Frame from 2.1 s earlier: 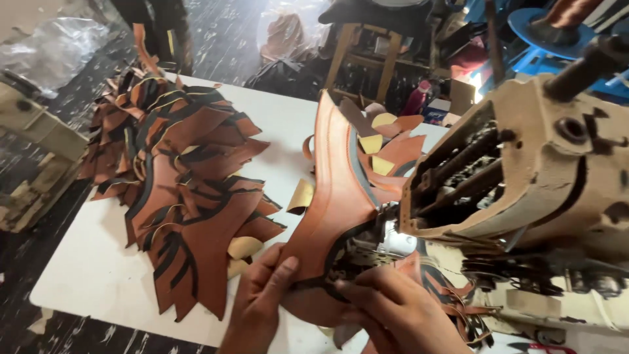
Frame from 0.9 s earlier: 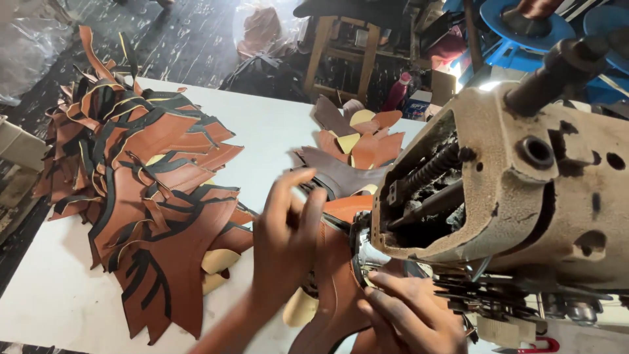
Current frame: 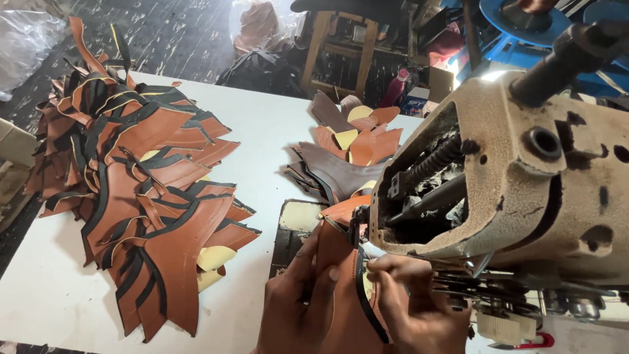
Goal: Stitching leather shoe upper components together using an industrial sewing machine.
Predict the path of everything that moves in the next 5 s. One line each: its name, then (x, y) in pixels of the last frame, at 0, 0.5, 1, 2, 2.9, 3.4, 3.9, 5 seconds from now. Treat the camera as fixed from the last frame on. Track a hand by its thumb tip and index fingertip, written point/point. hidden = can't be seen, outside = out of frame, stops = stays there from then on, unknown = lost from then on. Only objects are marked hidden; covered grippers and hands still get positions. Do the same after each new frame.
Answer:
brown leather upper with black trim: (346, 300) (340, 314) (330, 308) (329, 310) (327, 289) (322, 269) (318, 227) (311, 233)
left hand: (328, 269)/(316, 227) (327, 261)/(315, 219) (326, 263)/(315, 219) (335, 304)/(313, 233) (331, 270)/(329, 210) (324, 278)/(344, 222) (324, 243)/(345, 214) (329, 265)/(326, 239)
right hand: (382, 276)/(391, 271) (362, 260)/(367, 247) (380, 284)/(386, 281) (367, 263)/(369, 251) (373, 325)/(373, 304) (364, 311)/(363, 290) (355, 288)/(357, 264) (364, 295)/(359, 260)

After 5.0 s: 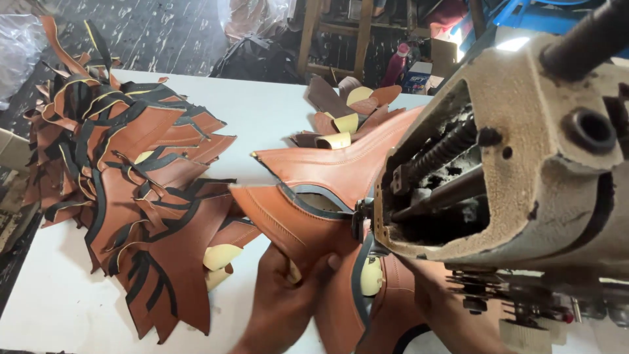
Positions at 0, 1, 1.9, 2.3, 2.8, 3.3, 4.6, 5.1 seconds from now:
brown leather upper with black trim: (314, 241) (337, 228) (348, 182) stops
brown leather upper with black trim: (395, 300) (395, 300) (361, 292) (349, 294) (352, 274) (335, 243) (312, 244) (322, 229)
left hand: (339, 263)/(334, 234) (353, 290)/(321, 240) (331, 253)/(328, 218) (336, 249)/(316, 203) (353, 309)/(308, 313) (333, 240)/(337, 204) (334, 269)/(320, 241) (345, 274)/(308, 232)
right hand: (379, 293)/(371, 256) (392, 281)/(391, 269) (384, 295)/(388, 273) (385, 312)/(386, 287) (391, 330)/(389, 302) (370, 294)/(366, 273) (372, 314)/(369, 278) (379, 302)/(377, 291)

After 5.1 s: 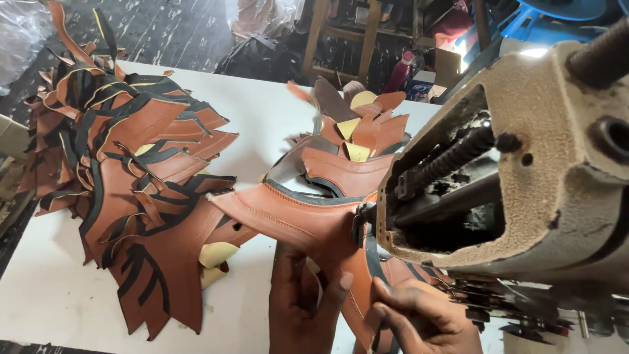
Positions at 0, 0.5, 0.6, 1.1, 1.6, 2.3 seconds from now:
brown leather upper with black trim: (324, 231) (347, 197) (351, 193) (357, 186) (363, 179) (356, 174)
brown leather upper with black trim: (406, 281) (406, 281) (406, 281) (395, 333) (401, 317) (416, 309)
left hand: (348, 278)/(311, 233) (342, 279)/(328, 234) (340, 274)/(331, 227) (342, 253)/(341, 208) (337, 247)/(339, 210) (283, 278)/(285, 268)
right hand: (380, 307)/(378, 295) (393, 267)/(396, 257) (388, 265)/(404, 247) (390, 273)/(428, 255) (397, 286)/(424, 271) outside

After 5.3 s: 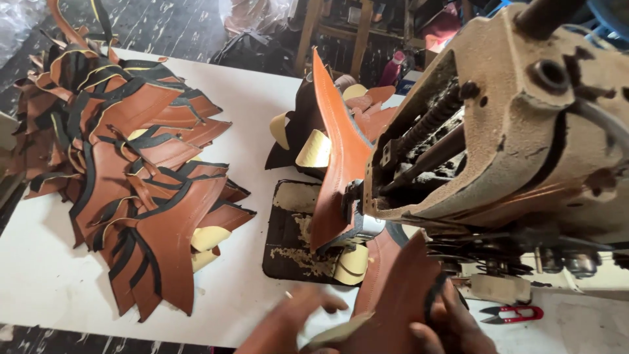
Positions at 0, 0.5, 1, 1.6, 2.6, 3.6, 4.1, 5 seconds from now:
brown leather upper with black trim: (398, 300) (333, 297) (322, 286) (319, 249) (310, 175) (296, 213) (304, 213) (313, 203)
brown leather upper with black trim: (375, 270) (375, 270) (375, 270) (375, 270) (375, 270) (375, 270) (375, 270) (361, 305)
left hand: (337, 347)/(338, 306) (324, 281)/(320, 256) (317, 248)/(318, 230) (318, 254)/(323, 192) (315, 187)/(323, 165) (311, 233)/(303, 222) (332, 270)/(302, 232) (309, 243)/(306, 192)
right hand: outside/(434, 321) (362, 311)/(356, 276) (349, 304)/(350, 267) (362, 295)/(360, 272) (348, 259)/(340, 229) (338, 287)/(341, 258) (349, 275)/(347, 256) (358, 247)/(390, 231)

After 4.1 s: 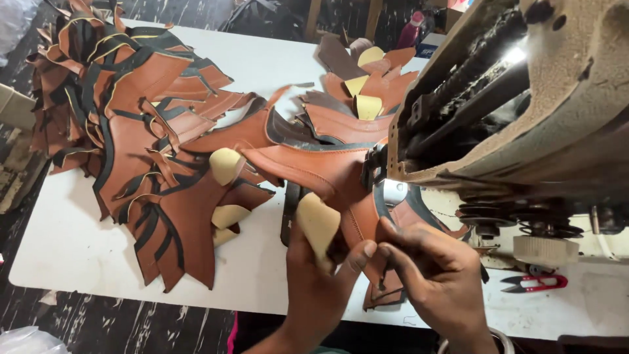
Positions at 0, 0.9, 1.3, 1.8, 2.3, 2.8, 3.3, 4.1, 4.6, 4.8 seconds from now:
brown leather upper with black trim: (339, 187) (349, 176) (355, 174) (366, 148) stops
brown leather upper with black trim: (403, 221) (392, 281) (398, 286) (365, 266) (363, 245) (350, 212) (339, 167) (323, 163) (310, 185) (313, 182)
left hand: (369, 245)/(335, 207) (344, 219)/(338, 165) (346, 203)/(345, 157) (353, 213)/(340, 167) (367, 251)/(343, 157) (341, 223)/(353, 154) (342, 174)/(357, 145) (332, 194)/(318, 169) (343, 215)/(318, 184) (350, 218)/(320, 191)
right hand: (384, 251)/(381, 231) (386, 223)/(419, 206) (404, 287)/(431, 264) (382, 264)/(386, 226) (394, 286)/(395, 261) (385, 265)/(382, 244) (375, 245)/(372, 217) (396, 234)/(387, 197) (379, 265)/(372, 244) (384, 260)/(375, 240)

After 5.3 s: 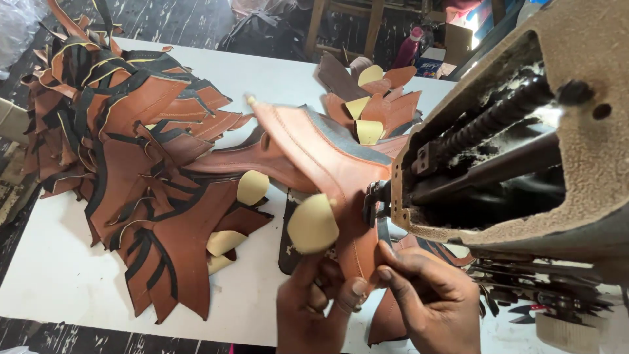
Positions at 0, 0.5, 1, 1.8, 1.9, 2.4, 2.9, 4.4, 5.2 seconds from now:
brown leather upper with black trim: (344, 182) (367, 159) (381, 150) stops
brown leather upper with black trim: (388, 320) (401, 303) (368, 295) (356, 276) (354, 270) (348, 243) (348, 195) (326, 221) (351, 196)
left hand: (361, 284)/(341, 242) (349, 251)/(347, 197) (328, 224)/(341, 192) (357, 265)/(322, 183) (359, 284)/(329, 183) (341, 268)/(365, 200) (349, 219)/(379, 164) (376, 281)/(327, 222) (347, 262)/(336, 205)
right hand: (383, 271)/(379, 253) (394, 256)/(427, 235) (381, 307)/(393, 262) (393, 323)/(398, 301) (395, 327)/(399, 304) (384, 294)/(379, 277) (375, 279)/(371, 248) (387, 296)/(381, 276) (393, 257)/(431, 234)

